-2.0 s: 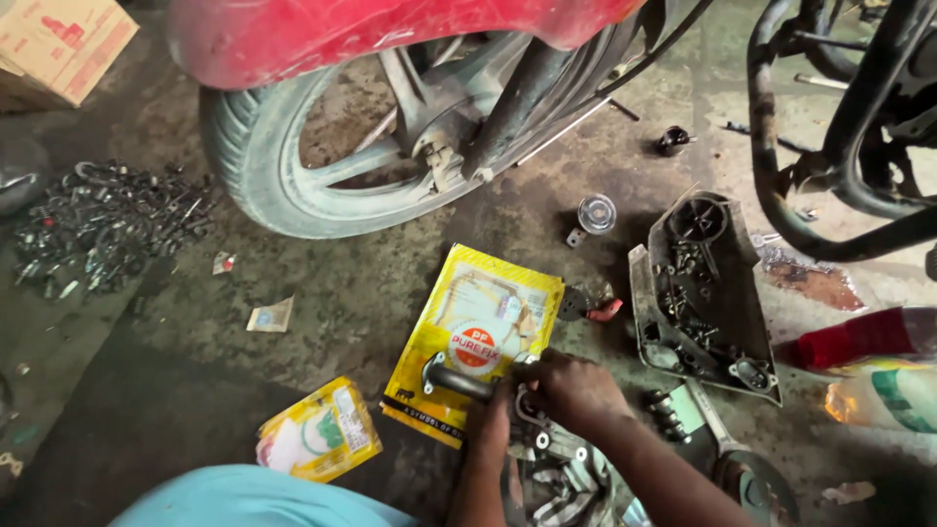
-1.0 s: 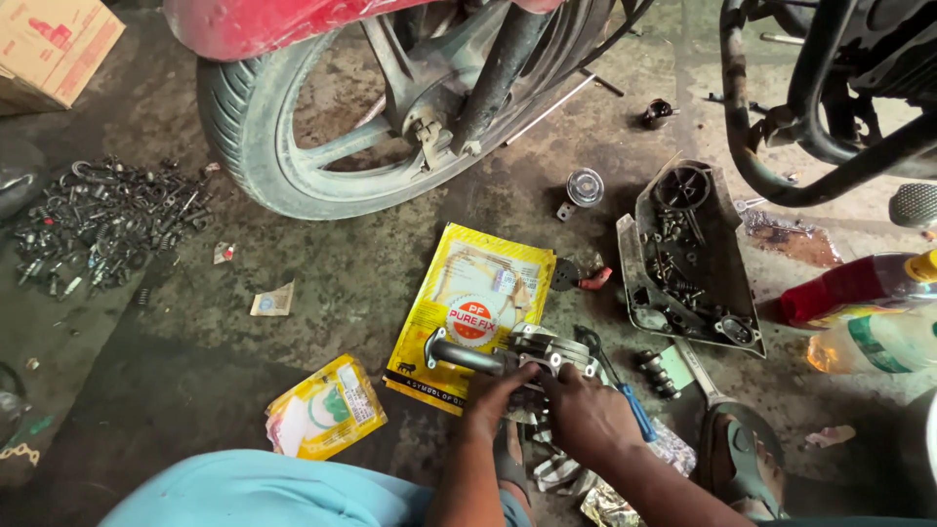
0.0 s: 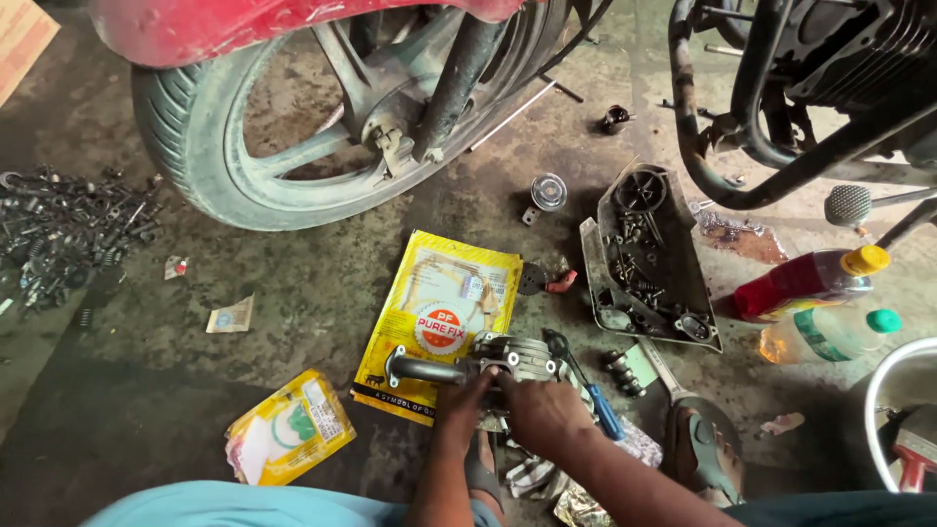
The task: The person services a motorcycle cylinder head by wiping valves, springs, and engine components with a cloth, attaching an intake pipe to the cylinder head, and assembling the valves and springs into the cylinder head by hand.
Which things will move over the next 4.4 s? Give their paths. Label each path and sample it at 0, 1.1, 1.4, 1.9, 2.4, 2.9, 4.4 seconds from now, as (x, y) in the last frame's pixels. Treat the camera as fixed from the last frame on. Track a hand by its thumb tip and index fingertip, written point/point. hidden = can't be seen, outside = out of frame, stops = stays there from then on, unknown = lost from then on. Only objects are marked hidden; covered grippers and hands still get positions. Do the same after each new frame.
striped cloth: (534, 474) (552, 444) (619, 316) (528, 291) (579, 286) outside outside
steel bowl with a brush in it: (905, 417) (905, 417) (905, 417) (905, 417) (905, 417) outside outside
left hand: (491, 372)/(489, 368) (466, 363)/(466, 361) (432, 339)/(421, 365) (494, 281)/(502, 260) (553, 246)/(546, 235) outside outside
right hand: (517, 411)/(508, 383) (569, 418)/(566, 412) (644, 294)/(621, 277) (546, 293)/(534, 264) (832, 418)/(763, 362) outside outside

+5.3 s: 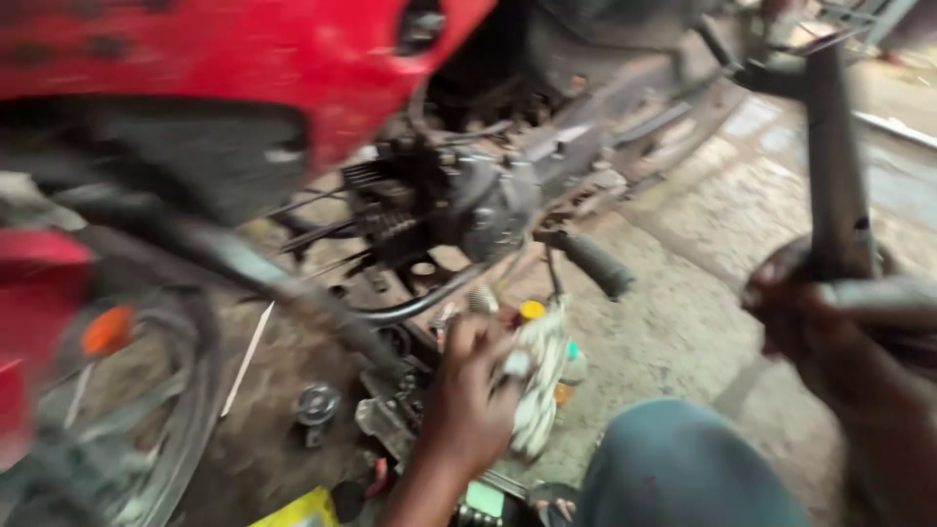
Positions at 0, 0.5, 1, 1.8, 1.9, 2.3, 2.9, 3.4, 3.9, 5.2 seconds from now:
striped cloth: (537, 381) outside outside outside outside outside outside outside outside outside
metal T-handle valve tool: (842, 205) (200, 483) outside (256, 512) (249, 515) outside (289, 492) (247, 506) outside hidden
left hand: (509, 377)/(517, 346) outside/(210, 509) outside outside outside outside outside outside outside outside
right hand: (779, 316)/(751, 292) outside outside outside outside outside outside/(282, 513) outside/(279, 523) outside outside

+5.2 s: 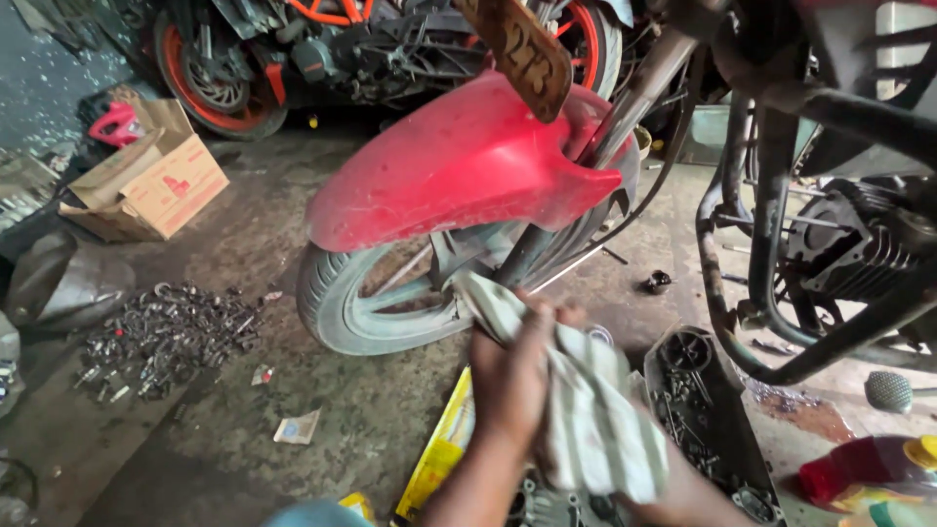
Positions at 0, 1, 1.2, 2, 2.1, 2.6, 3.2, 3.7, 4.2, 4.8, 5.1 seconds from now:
cylinder head with intake pipe: (553, 508) (553, 508) (553, 508) (553, 508) (518, 503) (514, 502) (535, 503) (550, 518) outside (521, 514) (524, 507)
striped cloth: (586, 403) (570, 396) (529, 397) (574, 444) (564, 453) (544, 482) (577, 491) (590, 497) (593, 513) outside outside
left hand: (543, 313)/(529, 301) (563, 355)/(561, 341) (507, 338)/(527, 326) (453, 434)/(465, 460) (458, 474)/(463, 496) (494, 495)/(495, 503) (517, 493)/(526, 495) (524, 495)/(532, 503) (527, 507)/(531, 502) (510, 511)/(509, 503) (509, 509)/(505, 506)
right hand: (592, 433)/(579, 385) (554, 431)/(561, 355) (544, 485)/(551, 348) (567, 460)/(554, 434) (561, 482)/(545, 446) outside/(529, 470) outside/(560, 474) outside/(567, 482) outside/(573, 499) outside outside

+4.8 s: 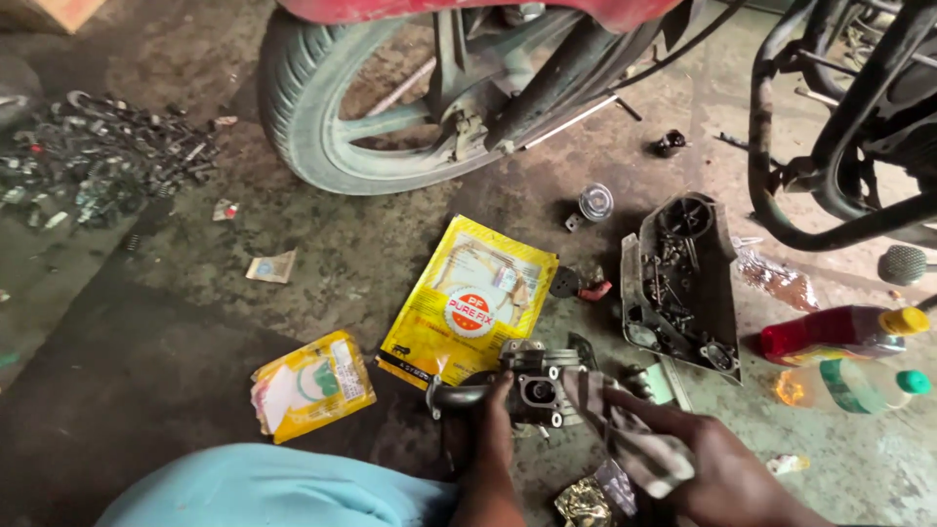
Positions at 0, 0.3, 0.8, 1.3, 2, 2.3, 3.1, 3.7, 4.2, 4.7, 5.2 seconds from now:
cylinder head with intake pipe: (539, 385) (543, 373) (537, 366) (529, 356) (491, 346) (503, 348) (502, 359) (484, 360) (472, 358) (508, 377) (526, 378)
striped cloth: (632, 436) (717, 432) (631, 442) (581, 425) (580, 404) (578, 390) (575, 381) (560, 389) (561, 385) (551, 392) (584, 380)
left hand: (507, 376)/(503, 368) (508, 375)/(499, 370) (508, 374)/(508, 372) (510, 373)/(506, 369) (518, 364)/(510, 363) (520, 366)/(509, 367) (524, 370)/(515, 364) (514, 369)/(506, 364) (509, 377)/(507, 396) (515, 379)/(513, 380) (517, 379)/(507, 378)
right hand: (642, 465)/(611, 403) (774, 452)/(716, 428) (654, 479)/(630, 410) (610, 454)/(578, 392) (576, 425)/(582, 380) (583, 409)/(585, 372) (564, 386)/(573, 367) (573, 404)/(557, 377) (580, 392)/(585, 390) (566, 402)/(586, 397) (570, 389)/(592, 385)

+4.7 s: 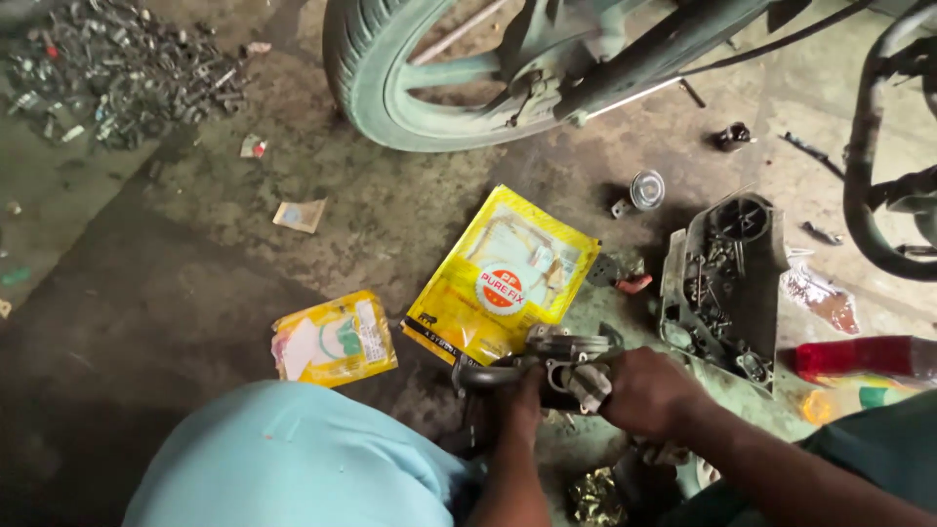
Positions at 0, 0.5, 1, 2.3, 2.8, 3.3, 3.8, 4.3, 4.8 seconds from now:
cylinder head with intake pipe: (565, 372) (586, 376) (587, 370) (607, 343) (748, 368) stops
striped cloth: (589, 385) (635, 383) (710, 407) (656, 426) (753, 318) (749, 304) (754, 286) (691, 336) hidden
left hand: (540, 361)/(536, 361) (544, 362)/(530, 358) (542, 360)/(536, 361) (555, 296)/(529, 282) (666, 290)/(681, 293) (690, 305)/(683, 284) (677, 279)/(634, 260) (631, 231)/(644, 210) (580, 229)/(598, 213)
right hand: (605, 398)/(624, 395) (615, 387)/(635, 385) (684, 409)/(710, 415) (681, 471)/(663, 430) (785, 296)/(777, 277) (731, 322)/(706, 312) (740, 331)/(748, 287) (658, 343)/(652, 305) (693, 463)/(672, 447)

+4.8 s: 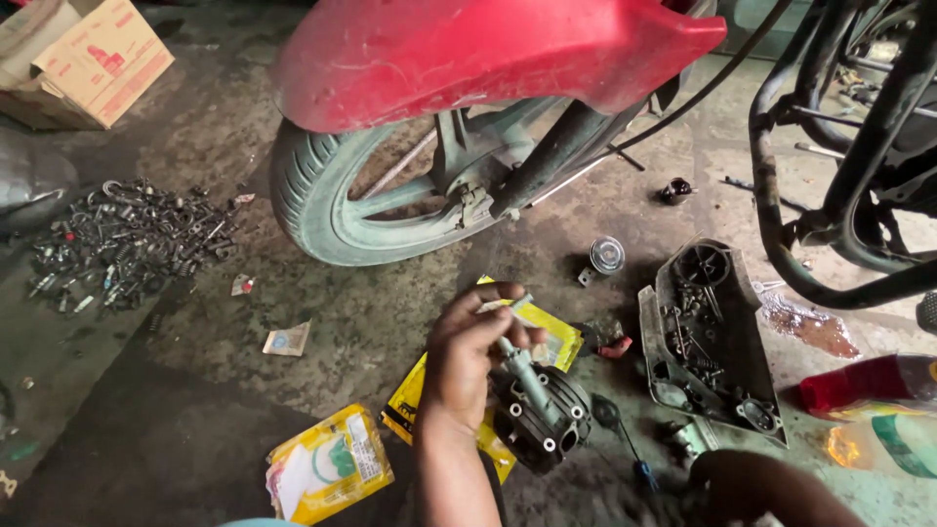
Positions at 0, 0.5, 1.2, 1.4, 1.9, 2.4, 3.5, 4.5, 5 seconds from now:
cylinder head with intake pipe: (542, 417) (544, 420) (562, 415) (569, 413) (565, 430) (560, 434) (569, 433) (571, 426) (577, 433)
metal T-handle valve tool: (524, 373) (598, 409) (612, 421) (618, 397) (603, 406) (588, 408) (594, 430) (624, 404) (600, 436)
left hand: (506, 314)/(520, 296) (518, 347)/(519, 356) (532, 380)/(520, 384) (536, 383)/(521, 384) (534, 402)/(535, 408) (527, 405)/(525, 404) (538, 406)/(534, 412) (540, 398)/(531, 412) (546, 403)/(538, 415)
right hand: (708, 518)/(687, 503) (599, 434)/(615, 415) (614, 434)/(629, 436) (612, 409)/(621, 405) (614, 435)/(624, 428) (596, 438)/(606, 426) (596, 450)/(611, 441) (612, 431)/(628, 428) (603, 451)/(621, 440)

